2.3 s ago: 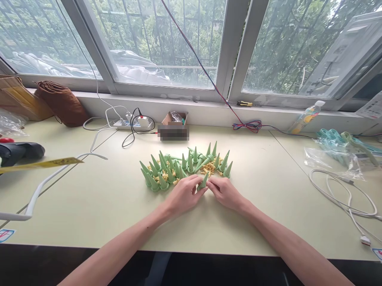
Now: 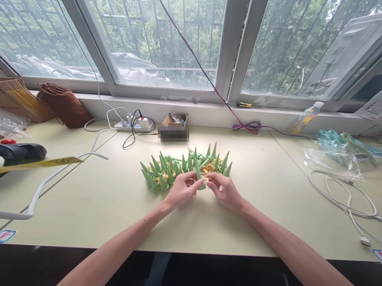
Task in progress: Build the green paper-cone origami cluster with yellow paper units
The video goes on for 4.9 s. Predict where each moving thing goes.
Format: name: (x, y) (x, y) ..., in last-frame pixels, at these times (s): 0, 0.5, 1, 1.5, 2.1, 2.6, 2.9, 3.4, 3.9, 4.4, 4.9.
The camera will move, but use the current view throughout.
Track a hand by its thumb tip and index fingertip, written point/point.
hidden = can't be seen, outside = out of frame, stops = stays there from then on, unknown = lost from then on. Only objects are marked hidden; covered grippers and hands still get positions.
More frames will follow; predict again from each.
left hand: (206, 181)/(198, 187) (207, 186)/(201, 191) (207, 185)/(205, 186) (207, 185)/(204, 187) (206, 182)/(199, 188) (205, 183)/(203, 184) (205, 182)/(204, 183) (204, 183)/(209, 179) (204, 176)/(201, 173) (206, 183)/(204, 175) (201, 172)/(199, 181)
right hand: (208, 182)/(205, 180) (210, 179)/(217, 190) (211, 177)/(215, 189) (211, 177)/(212, 185) (209, 181)/(207, 183) (209, 179)/(210, 188) (209, 180)/(212, 188) (209, 178)/(212, 189) (211, 177)/(215, 187) (212, 178)/(216, 188) (213, 176)/(214, 185)

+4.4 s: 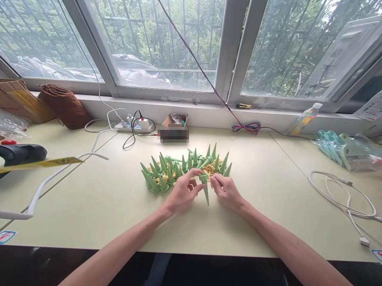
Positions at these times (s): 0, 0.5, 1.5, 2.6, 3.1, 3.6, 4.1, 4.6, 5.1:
left hand: (206, 184)/(204, 176) (200, 173)/(199, 181) (201, 173)/(208, 197) (207, 186)/(207, 182) (207, 185)/(207, 183) (203, 177)/(198, 186) (203, 177)/(202, 194) stops

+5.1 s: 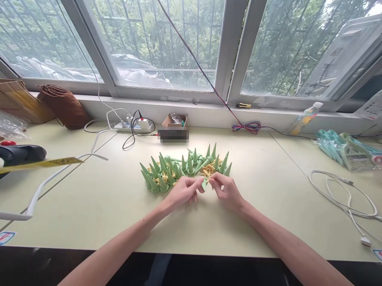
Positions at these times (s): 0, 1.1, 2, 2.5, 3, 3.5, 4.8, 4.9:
left hand: (205, 179)/(204, 195) (205, 182)/(203, 192) (206, 186)/(202, 182) stops

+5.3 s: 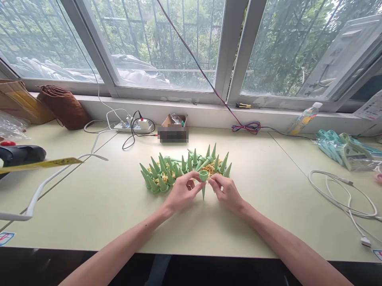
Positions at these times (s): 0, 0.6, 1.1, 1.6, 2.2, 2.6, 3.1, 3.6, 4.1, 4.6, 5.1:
left hand: (205, 183)/(203, 181) (205, 182)/(204, 188) (206, 183)/(200, 190) (206, 184)/(199, 190) (206, 185)/(200, 189) (205, 185)/(203, 185) (204, 180)/(200, 185) (200, 174)/(204, 193) (208, 189)/(206, 184) (203, 177)/(201, 190) (203, 177)/(203, 197)

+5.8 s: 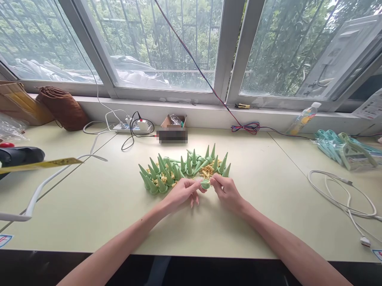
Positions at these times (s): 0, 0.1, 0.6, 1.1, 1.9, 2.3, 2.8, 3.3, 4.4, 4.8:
left hand: (205, 182)/(206, 194) (205, 182)/(206, 194) (205, 184)/(207, 194) (206, 186)/(207, 197) (207, 186)/(207, 198) (207, 186)/(206, 198) (207, 185)/(205, 198) (207, 186)/(205, 198) (207, 189)/(203, 195) (207, 189)/(201, 187)

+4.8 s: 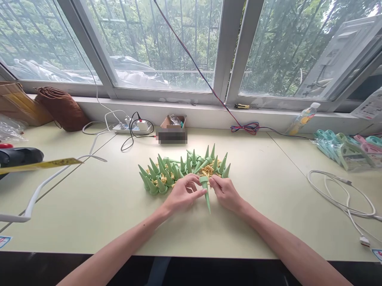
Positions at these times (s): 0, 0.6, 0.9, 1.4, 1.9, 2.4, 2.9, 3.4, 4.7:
left hand: (207, 190)/(201, 187) (206, 191)/(199, 186) (206, 188)/(201, 186) (207, 187)/(203, 203) (206, 187)/(210, 202) (204, 182)/(212, 200) (205, 183)/(211, 202) (204, 183)/(211, 200) (205, 186)/(210, 196)

